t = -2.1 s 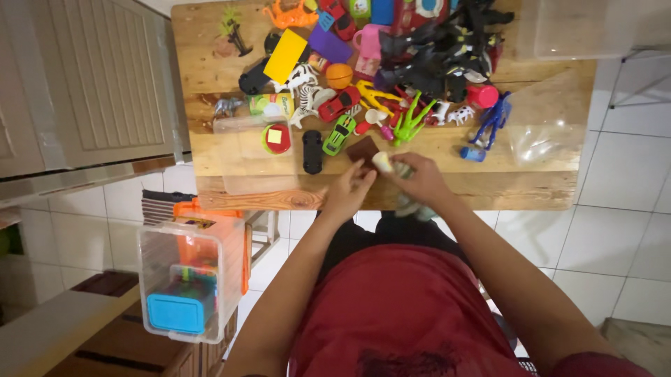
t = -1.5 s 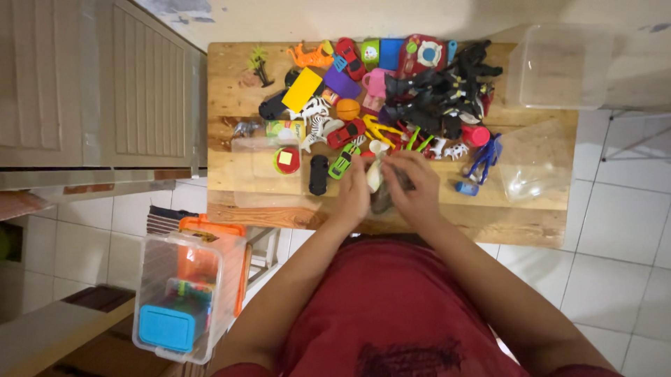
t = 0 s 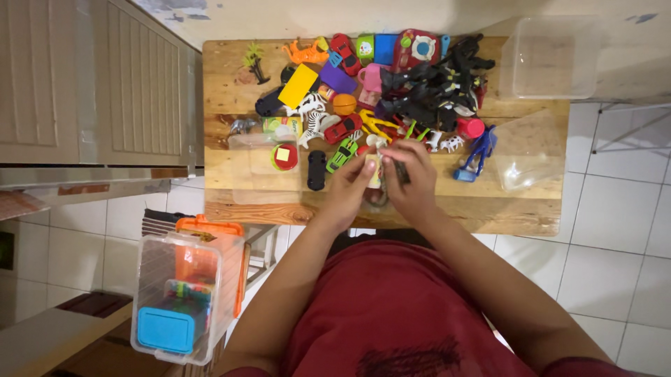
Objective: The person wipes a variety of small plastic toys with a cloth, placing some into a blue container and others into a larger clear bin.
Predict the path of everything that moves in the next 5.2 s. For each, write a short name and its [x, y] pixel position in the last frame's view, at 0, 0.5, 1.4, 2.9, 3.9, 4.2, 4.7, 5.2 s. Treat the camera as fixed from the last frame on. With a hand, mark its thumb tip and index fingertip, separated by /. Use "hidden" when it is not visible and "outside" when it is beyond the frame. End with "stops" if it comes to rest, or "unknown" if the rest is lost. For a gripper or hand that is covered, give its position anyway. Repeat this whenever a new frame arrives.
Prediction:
green and white checked cloth: [380, 191] [376, 186] [374, 190] [324, 186] [333, 198] [341, 193] [419, 207] [470, 168]
small white toy cup with sticker: [372, 168] [369, 152] [363, 154] [310, 169] [301, 177] stops
left hand: [369, 163]/[378, 154] [363, 155]/[367, 138] [354, 157]/[354, 138] [308, 174]/[304, 148] [311, 183]/[296, 177] [306, 182]/[294, 183] [384, 176]/[375, 175] [413, 186]/[407, 184]
right hand: [386, 162]/[387, 154] [373, 166]/[378, 158] [370, 167]/[376, 160] [324, 166]/[321, 156] [329, 203]/[316, 186] [338, 201]/[331, 178] [431, 168]/[427, 169] [462, 136]/[474, 116]

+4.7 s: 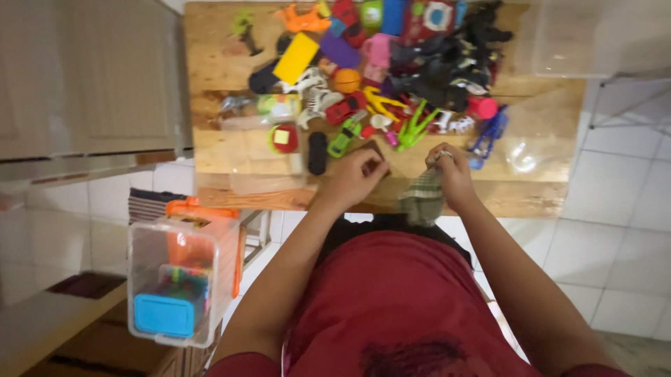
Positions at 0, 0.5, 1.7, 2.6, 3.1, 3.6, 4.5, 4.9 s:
green and white checked cloth: [423, 196] [475, 151] [405, 184] [407, 194] [411, 177] [407, 183] stops
hot pink toy cup with handle: [482, 108] [476, 101] [385, 154] [394, 172] [402, 158] [397, 163] [394, 163] [385, 156]
left hand: [387, 166]/[377, 165] [418, 176]/[411, 173] [364, 145]/[390, 136] [375, 165]/[392, 147] [375, 162]/[395, 143] [380, 174]/[393, 148] [359, 165]/[391, 143] [347, 146]/[382, 136]
right hand: [436, 154]/[431, 156] [468, 117]/[482, 95] [401, 163]/[404, 151] [402, 166]/[403, 156] [403, 174]/[408, 167] [399, 178]/[400, 171] [397, 181]/[403, 171] [404, 167]/[410, 161]

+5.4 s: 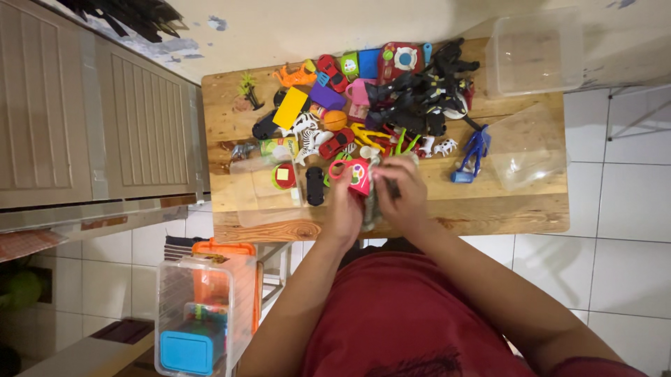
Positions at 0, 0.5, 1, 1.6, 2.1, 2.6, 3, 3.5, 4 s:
green and white checked cloth: [374, 201] [375, 205] [374, 206] [372, 200] [376, 199] [388, 184] [388, 197] [390, 197] [360, 186]
hot pink toy cup with handle: [355, 176] [360, 171] [358, 174] [366, 169] [360, 170] [349, 169] [363, 175] [368, 175] [341, 174]
left hand: [348, 167]/[355, 158] [342, 164]/[363, 160] [352, 167]/[364, 164] [350, 166]/[372, 164] [335, 167]/[360, 155] [336, 170]/[350, 157] [364, 179]/[363, 161] [371, 181]/[364, 159] [349, 169]/[351, 162]
right hand: [369, 181]/[371, 174] [371, 182]/[375, 178] [373, 184]/[378, 179] [373, 180]/[377, 174] [378, 173]/[383, 167] [399, 150]/[398, 144] [383, 173]/[380, 154] [393, 151]/[394, 139] [368, 187]/[363, 171]

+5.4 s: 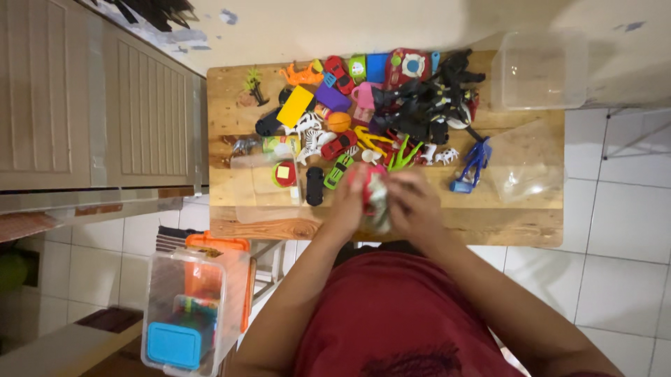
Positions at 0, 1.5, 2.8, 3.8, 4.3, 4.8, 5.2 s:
green and white checked cloth: [377, 199] [390, 225] [399, 173] [403, 213] [402, 212] [417, 202] [398, 193]
hot pink toy cup with handle: [365, 181] [382, 188] [372, 164] [383, 173] [377, 179] [355, 160] [374, 177]
left hand: [359, 170]/[372, 172] [377, 180]/[362, 168] [381, 179]/[373, 152] [368, 169]/[378, 149] [367, 171]/[373, 160] [356, 163]/[345, 147] [387, 187]/[369, 156]
right hand: [389, 192]/[387, 182] [401, 187]/[389, 169] [395, 193]/[394, 174] [411, 164]/[404, 145] [401, 170]/[394, 148] [426, 160]/[427, 150] [402, 179]/[403, 154]

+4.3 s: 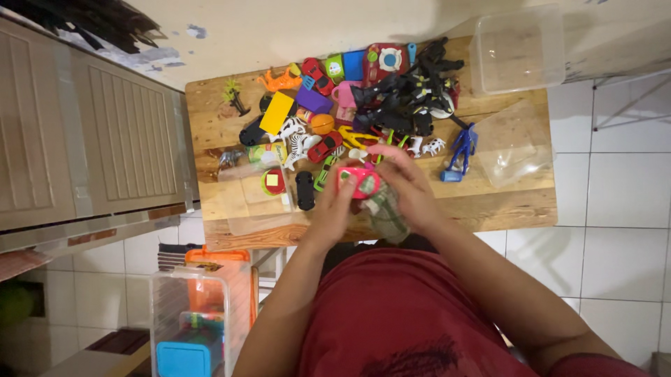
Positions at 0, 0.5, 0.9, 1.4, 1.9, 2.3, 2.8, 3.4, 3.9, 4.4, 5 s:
green and white checked cloth: [386, 213] [402, 201] [380, 194] [388, 207] [352, 236] [364, 204] [337, 214] [380, 195] [346, 231] [364, 197] [362, 227]
hot pink toy cup with handle: [360, 182] [336, 164] [356, 180] [344, 197] [336, 198] [334, 202] [326, 209] [308, 190] [327, 216] [298, 183] [331, 197]
left hand: [348, 175]/[354, 163] [337, 167]/[325, 152] [369, 189]/[349, 160] [351, 211]/[343, 178] [346, 208]/[336, 181] [318, 193]/[332, 174] [318, 189]/[329, 183] [297, 183]/[306, 175] [326, 192]/[341, 201] [302, 178]/[300, 166] [343, 200]/[335, 181]
right hand: [381, 172]/[372, 149] [406, 159]/[407, 148] [383, 180]/[381, 156] [391, 162]/[384, 174] [356, 188]/[352, 191] [374, 163]/[379, 155] [351, 235]/[324, 214] [393, 175]/[379, 172] [363, 236]/[332, 225] [392, 178]/[368, 181] [364, 211]/[345, 202]

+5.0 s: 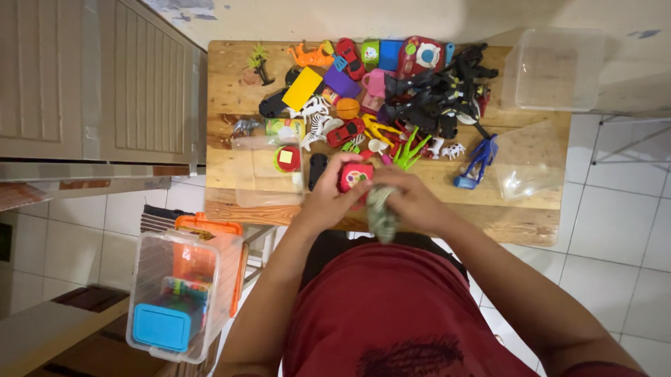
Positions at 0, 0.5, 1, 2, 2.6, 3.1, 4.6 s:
green and white checked cloth: [382, 212] [371, 179] [356, 163] [367, 195] [319, 190] [316, 202] [414, 199]
hot pink toy cup with handle: [355, 177] [356, 185] [347, 182] [330, 178] [260, 181] [260, 173] [261, 152]
left hand: [369, 182]/[361, 161] [349, 167]/[361, 165] [347, 168]/[350, 164] [327, 172]/[327, 156] [276, 186]/[251, 177] [267, 178]/[255, 157] [387, 169]/[386, 157]
right hand: [386, 196]/[367, 184] [389, 202]/[371, 166] [381, 198]/[353, 173] [374, 190]/[359, 161] [334, 187]/[323, 161] [320, 181]/[317, 170] [418, 194]/[418, 184]

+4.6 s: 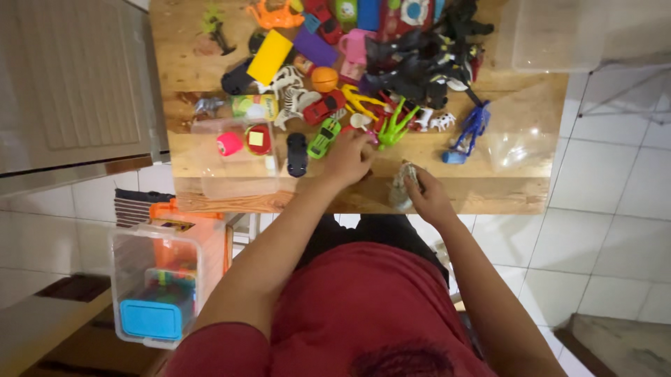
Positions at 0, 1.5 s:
left hand: [373, 154]/[371, 141] [371, 132]/[369, 133]
right hand: [408, 181]/[407, 168] [382, 154]/[382, 148]

